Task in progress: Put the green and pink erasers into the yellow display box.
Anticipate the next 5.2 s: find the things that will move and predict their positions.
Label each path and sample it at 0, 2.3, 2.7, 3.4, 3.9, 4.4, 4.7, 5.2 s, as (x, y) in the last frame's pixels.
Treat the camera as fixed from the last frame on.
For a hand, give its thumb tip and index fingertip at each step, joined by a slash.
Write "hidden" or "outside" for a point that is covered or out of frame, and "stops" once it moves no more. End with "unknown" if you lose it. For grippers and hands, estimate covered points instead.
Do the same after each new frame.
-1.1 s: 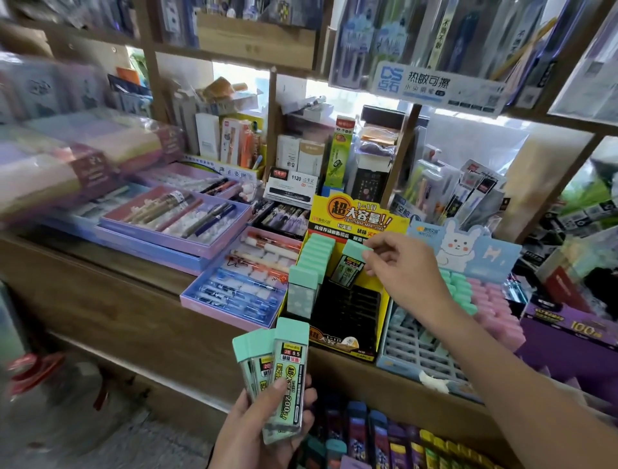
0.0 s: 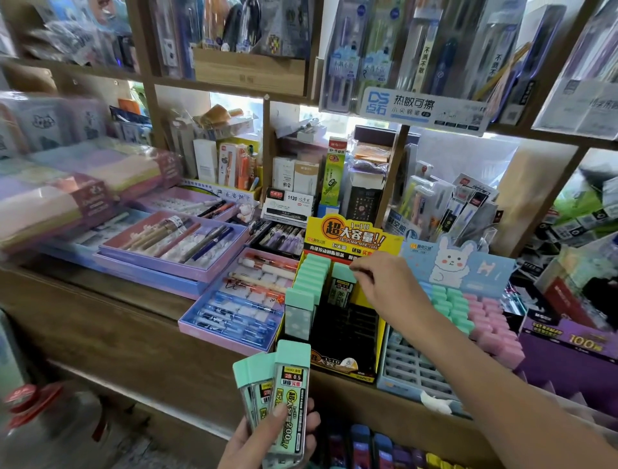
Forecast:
green-capped eraser case: (340, 285) (343, 268) (343, 268) (343, 268) (343, 268) hidden hidden hidden
green-capped eraser case: (290, 396) (338, 290) (337, 289) (342, 282) stops
green-capped eraser case: (264, 391) (283, 412) (288, 412) (301, 410) (342, 339) (340, 289) (340, 292) (337, 296)
green-capped eraser case: (245, 393) (260, 404) (262, 404) (272, 406) (278, 416) stops
left hand: (294, 420)/(313, 404) (293, 433)/(298, 447) (292, 415)/(314, 397) (303, 425)/(318, 411) (281, 404)/(311, 404) (286, 408)/(315, 404) stops
right hand: (357, 268)/(349, 267) (355, 275)/(347, 272) (353, 274)/(345, 268) (311, 361)/(309, 355) (358, 307)/(359, 302) (355, 277)/(354, 272) (354, 281)/(349, 270) (353, 279)/(346, 276)

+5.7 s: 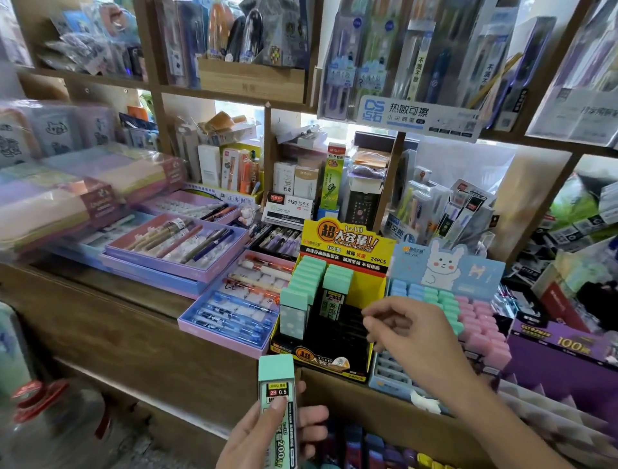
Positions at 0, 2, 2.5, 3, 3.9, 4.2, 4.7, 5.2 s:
green-capped eraser case: (278, 412) (332, 296) (333, 300) stops
left hand: (285, 401)/(309, 399) (334, 289)/(340, 281) (334, 284)/(338, 284) (336, 280)/(337, 273) (336, 295)/(341, 281) (350, 412)/(358, 397) outside outside

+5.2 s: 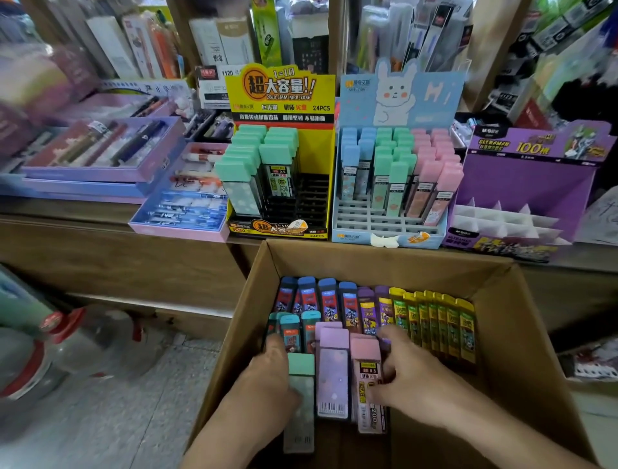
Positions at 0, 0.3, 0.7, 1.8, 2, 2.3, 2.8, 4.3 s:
green dotted eraser case: (299, 402) (305, 397) (311, 388) (326, 408) (332, 402) (335, 394) (329, 366) (257, 175)
pink-capped eraser case: (368, 386) (369, 386) (366, 412) (364, 413) (362, 386) (352, 370) (291, 292) (97, 239)
pink-capped eraser case: (354, 377) (354, 377) (361, 360) hidden hidden hidden (261, 373) (75, 246)
left hand: (295, 384)/(287, 340) (306, 381)/(302, 366) (314, 371)/(328, 360) (331, 404)/(342, 373) (337, 401)/(345, 378) (347, 391)/(345, 360) (339, 361)/(349, 342) (214, 257)/(232, 254)
right hand: (366, 397)/(368, 338) (363, 404)/(357, 326) (362, 391)/(363, 355) (368, 393)/(368, 390) (362, 363)/(358, 365) (353, 355)/(347, 361) (327, 326)/(315, 323) (288, 154)/(282, 136)

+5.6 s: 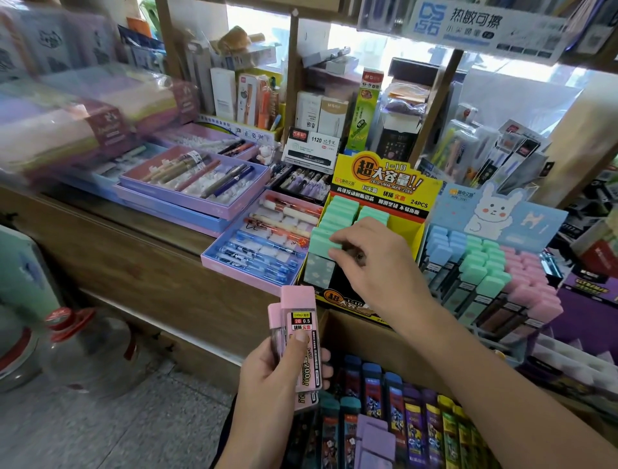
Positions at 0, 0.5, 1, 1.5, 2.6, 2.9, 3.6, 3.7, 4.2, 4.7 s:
pink-capped eraser case: (302, 338) (308, 339) (325, 344) (393, 256) (367, 249) (367, 250) (362, 252) (359, 254) (361, 254) (370, 255)
pink-capped eraser case: (278, 340) (284, 343) (297, 353) (304, 360) (304, 361) (304, 361) (303, 362) (303, 362) (302, 361) (317, 360)
left hand: (302, 334)/(315, 327) (311, 336)/(320, 330) (331, 337)/(330, 335) (308, 338)/(328, 340) (308, 339)/(327, 339) (309, 339)/(327, 341) (308, 340)/(327, 339) (308, 340)/(327, 341) (308, 340)/(328, 343) (326, 342)/(334, 335)
right hand: (333, 247)/(331, 234) (343, 254)/(337, 234) (337, 307)/(338, 297) (408, 250)/(415, 240) (380, 234)/(379, 230) (381, 234)/(380, 229) (375, 238)/(374, 230) (373, 239)/(369, 236) (380, 244)/(375, 237) (442, 417)/(438, 417)

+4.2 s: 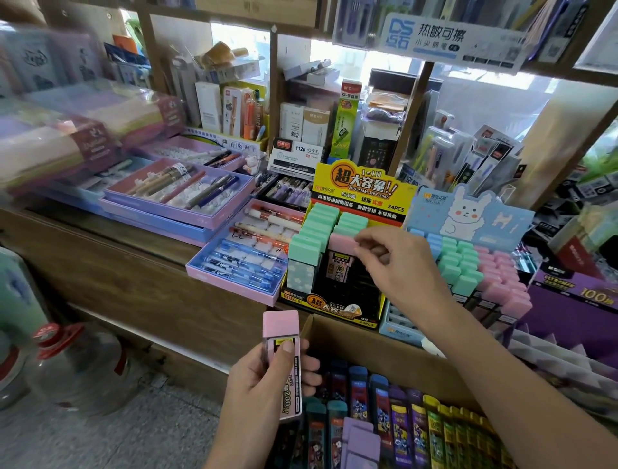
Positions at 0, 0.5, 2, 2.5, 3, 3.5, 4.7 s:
pink-capped eraser case: (339, 258) (347, 240) stops
pink-capped eraser case: (283, 365) (293, 362) (340, 254) (343, 258) (342, 257) (340, 258) (338, 264)
left hand: (288, 344)/(308, 347) (306, 345)/(313, 339) (345, 242)/(348, 233) (348, 240)/(347, 234) (350, 239)/(347, 228) (346, 239)/(347, 231) (338, 273)/(347, 263)
right hand: (358, 248)/(353, 242) (422, 414)/(417, 414) (436, 467)/(432, 447) (434, 467)/(430, 444) (433, 467)/(430, 447) (433, 465)/(431, 446) (432, 449)/(425, 424)

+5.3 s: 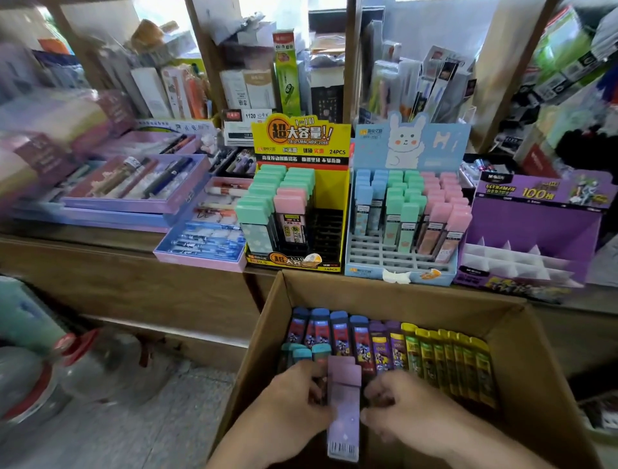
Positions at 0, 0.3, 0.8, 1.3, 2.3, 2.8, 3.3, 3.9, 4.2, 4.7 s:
purple eraser case: (344, 412) (347, 413) (348, 413) (336, 353) (326, 204) (328, 193) (325, 187) (325, 191) (326, 193) (321, 190)
purple eraser case: (335, 366) (334, 368) (339, 362) (322, 319) (277, 283) (276, 284) (276, 285) (277, 286) (278, 286) (279, 281)
left hand: (346, 406)/(346, 372) (344, 419)/(348, 384) (341, 384)/(331, 384) (333, 331)/(345, 321) (270, 273)/(286, 278) (271, 274)/(285, 273) (270, 277)/(284, 273) (270, 276)/(284, 273) (272, 277)/(285, 272) (275, 273)/(282, 259)
right hand: (356, 417)/(363, 404) (349, 431)/(349, 414) (344, 398)/(344, 384) (338, 339)/(330, 326) (336, 182)/(333, 181) (334, 167)/(335, 168) (325, 168)/(327, 167) (326, 168)/(325, 169) (331, 171)/(328, 169) (339, 174)/(332, 175)

